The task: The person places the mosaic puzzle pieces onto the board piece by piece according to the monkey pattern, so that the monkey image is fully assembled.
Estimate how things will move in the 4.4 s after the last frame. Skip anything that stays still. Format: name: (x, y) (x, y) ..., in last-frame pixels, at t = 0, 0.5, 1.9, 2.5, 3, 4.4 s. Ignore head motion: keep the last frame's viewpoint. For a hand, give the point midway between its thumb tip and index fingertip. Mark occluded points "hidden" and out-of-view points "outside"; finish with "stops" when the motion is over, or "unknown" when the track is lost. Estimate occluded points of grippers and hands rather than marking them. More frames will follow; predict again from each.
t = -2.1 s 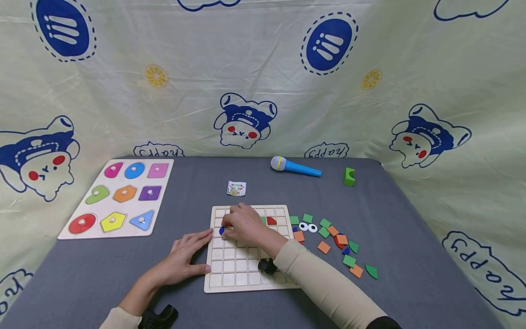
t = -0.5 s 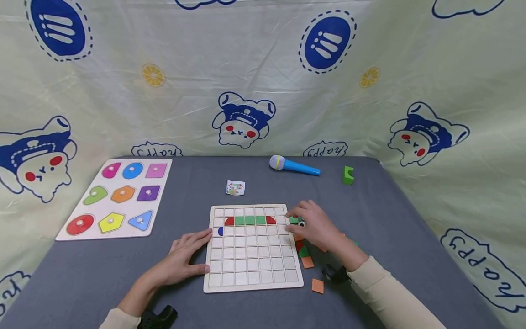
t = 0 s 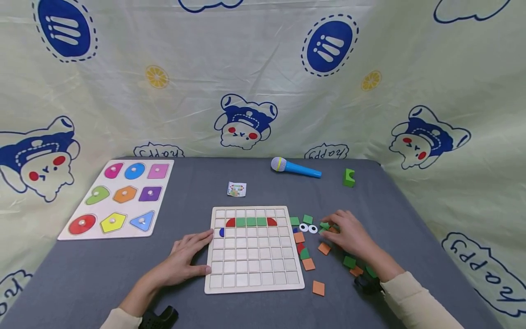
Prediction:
orange square tile: (333, 232) (333, 232) (309, 228) (250, 230) (232, 231) (230, 232)
right hand: (330, 227) (338, 231) (320, 229) (262, 229) (244, 229) (245, 228)

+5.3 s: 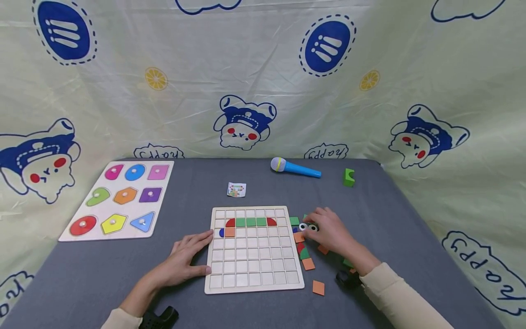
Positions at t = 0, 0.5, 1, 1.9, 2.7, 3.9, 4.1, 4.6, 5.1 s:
round white eye tile: (303, 227) (303, 227) (303, 227) (294, 225) (245, 228) (240, 231) stops
right hand: (311, 227) (321, 228) (321, 228) (302, 226) (255, 228) (250, 231) (250, 231) (251, 228) (271, 224)

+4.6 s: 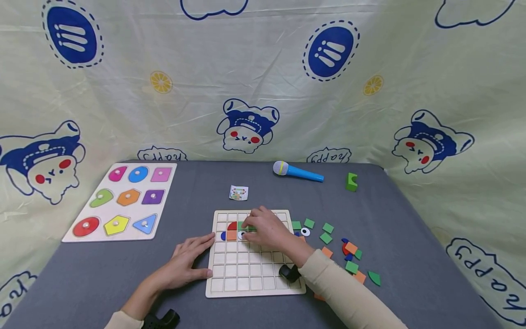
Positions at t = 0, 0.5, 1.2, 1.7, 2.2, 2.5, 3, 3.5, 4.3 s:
round white eye tile: (305, 232) (305, 232) (305, 232) (305, 232) (306, 233) (305, 233) (286, 229) (266, 234) (264, 235)
right hand: (253, 232) (273, 228) (320, 233) (318, 233) (314, 232) (314, 231) (295, 230) (276, 235) (273, 234)

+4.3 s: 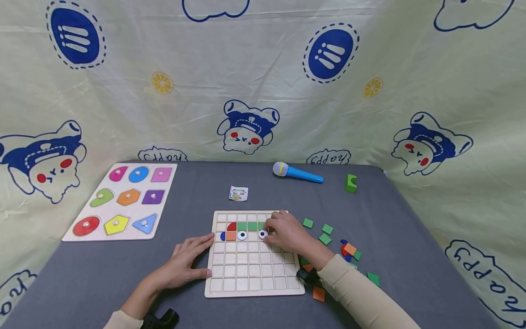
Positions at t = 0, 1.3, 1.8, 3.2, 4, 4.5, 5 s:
orange square tile: (349, 249) (349, 249) (349, 249) (330, 243) (279, 232) (274, 235) (273, 235)
right hand: (272, 235) (317, 231) (347, 242) (337, 243) (288, 232) (283, 234) (283, 234)

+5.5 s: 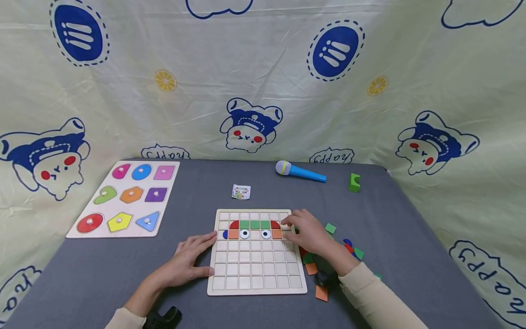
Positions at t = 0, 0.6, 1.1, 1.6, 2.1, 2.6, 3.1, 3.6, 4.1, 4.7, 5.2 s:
blue semicircle tile: (348, 241) (348, 241) (348, 241) (348, 241) (348, 241) (348, 241) (335, 238) (295, 237) (286, 234) stops
right hand: (291, 230) (337, 232) (364, 243) (361, 237) (356, 241) (354, 241) (341, 238) (302, 238) (293, 234) stops

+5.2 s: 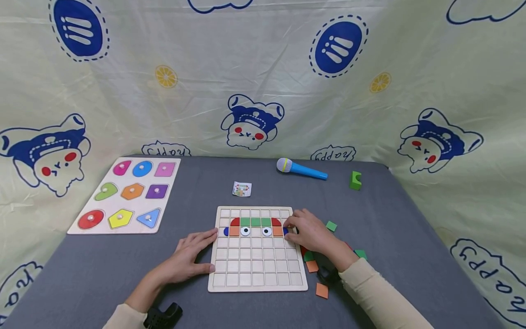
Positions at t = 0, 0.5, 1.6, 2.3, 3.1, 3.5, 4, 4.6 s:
red quarter-circle tile: hidden hidden (347, 248) (348, 244) (303, 239) (263, 240) (238, 240) (233, 242)
right hand: (293, 232) (311, 225) (351, 249) (357, 246) (314, 241) (276, 241) (252, 240) (247, 242)

